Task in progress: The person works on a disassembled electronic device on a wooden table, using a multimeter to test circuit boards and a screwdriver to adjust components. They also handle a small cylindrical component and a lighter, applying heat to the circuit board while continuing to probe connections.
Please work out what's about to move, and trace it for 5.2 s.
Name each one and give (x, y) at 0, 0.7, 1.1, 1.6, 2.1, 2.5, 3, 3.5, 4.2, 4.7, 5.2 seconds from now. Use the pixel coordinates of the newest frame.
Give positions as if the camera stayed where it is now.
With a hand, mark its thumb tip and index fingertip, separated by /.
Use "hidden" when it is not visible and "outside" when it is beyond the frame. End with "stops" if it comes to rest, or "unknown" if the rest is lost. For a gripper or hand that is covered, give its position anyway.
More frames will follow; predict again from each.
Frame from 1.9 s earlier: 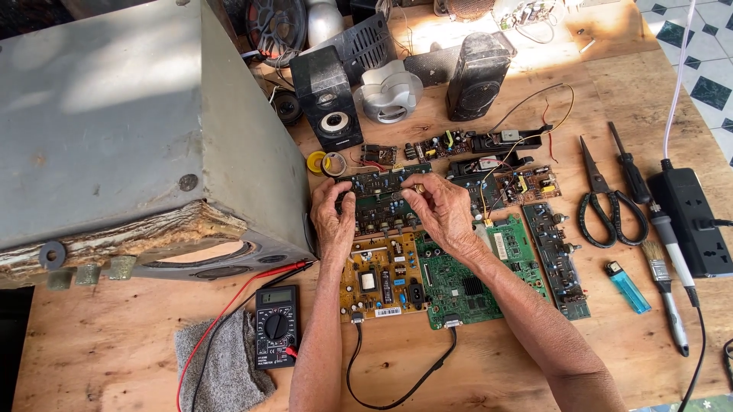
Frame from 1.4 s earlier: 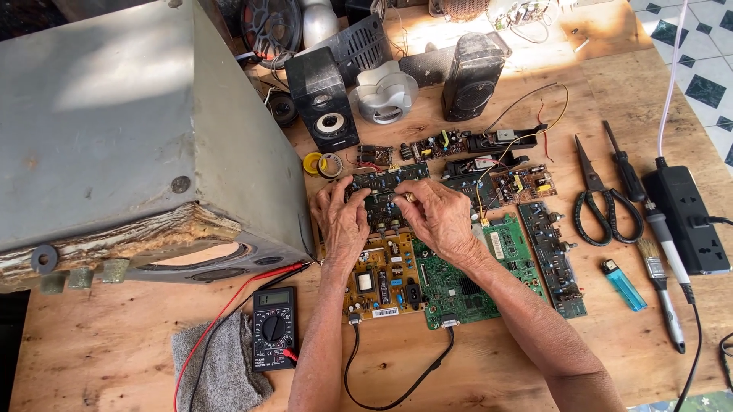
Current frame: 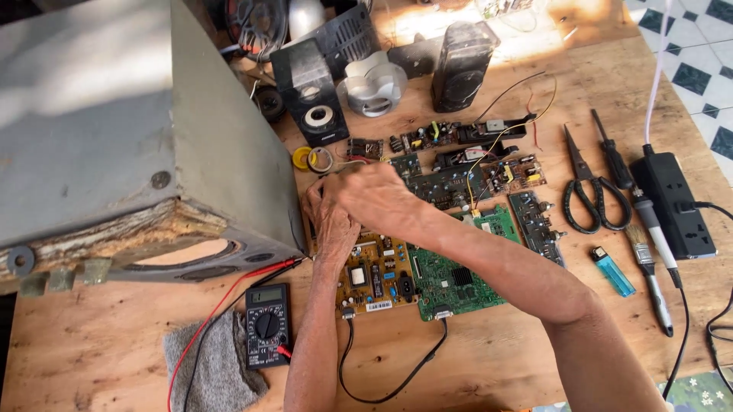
clear-handled tester screwdriver: hidden hidden hidden (387, 182) (398, 179) (395, 178) (392, 190) (397, 187) (399, 186) (409, 180) (425, 187)
left hand: (361, 199)/(336, 173) (345, 198)/(353, 188) (348, 196)/(356, 187) stops
right hand: (356, 201)/(359, 202) (345, 184)/(355, 184) (364, 179)/(373, 175) (405, 176)/(407, 173) (419, 167)/(416, 169) (414, 170)/(417, 165) (413, 189)/(412, 185) (417, 189)/(421, 186) (415, 185)/(418, 186) (424, 183)/(428, 176) (436, 188)/(445, 184)

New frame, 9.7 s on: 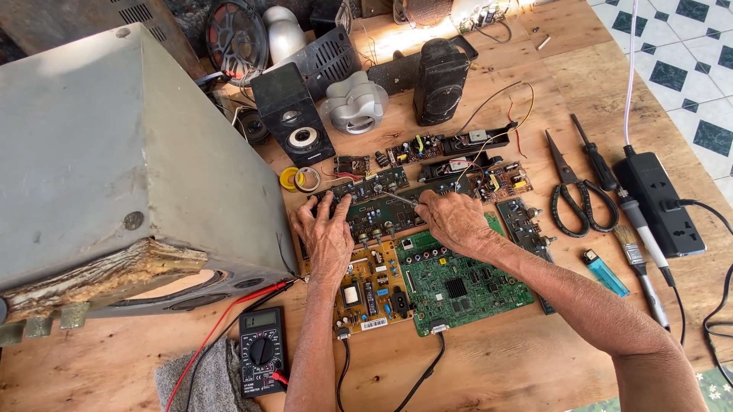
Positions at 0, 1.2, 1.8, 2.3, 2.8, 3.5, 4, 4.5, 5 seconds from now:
clear-handled tester screwdriver: (409, 203) (410, 205) (421, 204) (426, 205) (426, 204) (428, 205) (429, 206) (429, 205) (424, 204)
right hand: (421, 206)/(426, 206) (421, 212)/(424, 206) (428, 209)/(435, 207) (439, 214)/(442, 208) (437, 214)/(441, 207) (438, 214)/(441, 206) (435, 212)/(441, 206) (432, 213)/(441, 209) (432, 208)/(436, 211)

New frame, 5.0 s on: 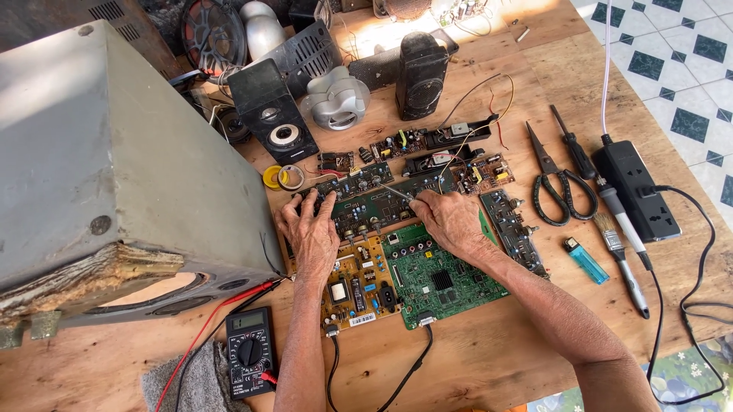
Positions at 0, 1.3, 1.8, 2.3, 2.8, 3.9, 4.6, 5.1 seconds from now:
clear-handled tester screwdriver: (407, 198) (409, 201) (403, 197) (402, 200) (406, 206) (392, 195) (393, 192) (397, 191)
right hand: (415, 202)/(419, 204) (415, 209)/(421, 202) (420, 204)/(422, 199) (414, 211)/(422, 204) (410, 215)/(421, 213) (413, 210)/(412, 199) (409, 205)/(400, 197) (405, 201)/(406, 196)

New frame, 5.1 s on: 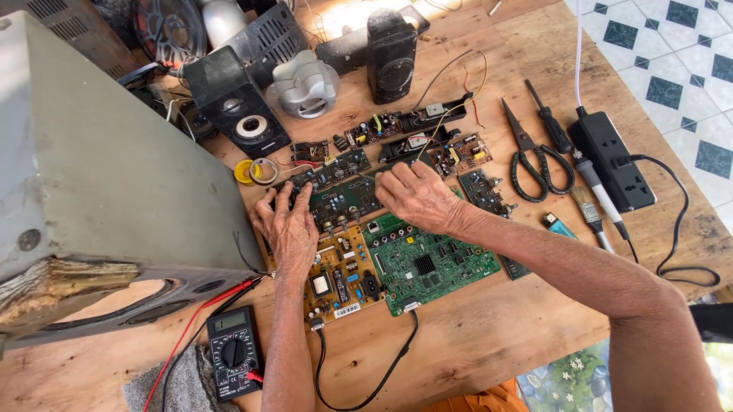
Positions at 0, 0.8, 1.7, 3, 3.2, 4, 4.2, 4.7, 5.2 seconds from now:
clear-handled tester screwdriver: (371, 177) (451, 286) (531, 224) (541, 236) stops
pink and white lighter: hidden hidden (587, 211) (582, 208) (601, 206) (437, 252) (419, 250) (392, 242) (390, 246)
left hand: (303, 214)/(308, 189) (305, 210)/(312, 191) (305, 209)/(312, 191) (306, 209)/(313, 191) (305, 206)/(305, 184) (424, 249)/(451, 238) (407, 247)/(432, 230) (394, 254)/(404, 227) (391, 247)/(408, 251)
right hand: (381, 187)/(382, 182) (472, 289)/(461, 276) (531, 233)/(538, 227) (593, 203)/(610, 201) (618, 202)/(632, 194) (447, 239)/(428, 220) (424, 235)/(408, 217) (432, 206)/(406, 192) (444, 209)/(426, 205)

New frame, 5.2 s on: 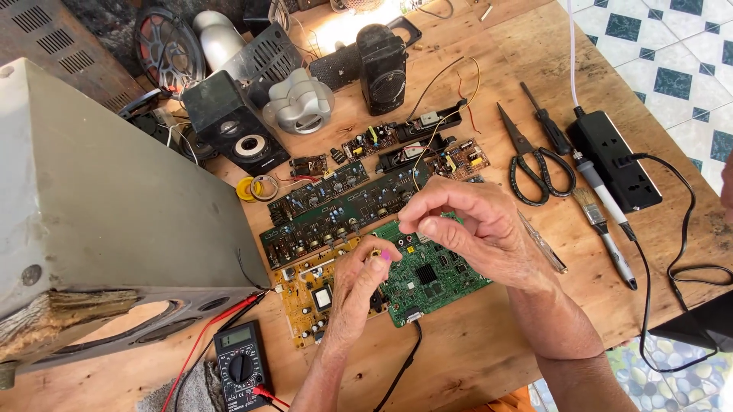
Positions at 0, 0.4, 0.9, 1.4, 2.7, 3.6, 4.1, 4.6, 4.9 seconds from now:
pink and white lighter: (380, 257) (368, 267) (368, 257) (356, 264) (372, 248) (373, 245) (371, 243) (367, 244) (363, 240)
left hand: (378, 259)/(399, 262) (383, 256)/(378, 249) (377, 258)/(372, 237) (365, 257)/(353, 244) (383, 250)/(383, 235) (379, 245)/(384, 232) (381, 246)/(382, 233) (378, 245)/(377, 232) (377, 242)/(376, 229)
right hand: (421, 222)/(404, 219) (415, 229)/(399, 228) (418, 226)/(399, 220) (407, 230)/(388, 223) (379, 230)/(356, 229) (381, 232)/(360, 230) (377, 222)/(347, 224) (371, 227)/(345, 225) (371, 225)/(347, 227)

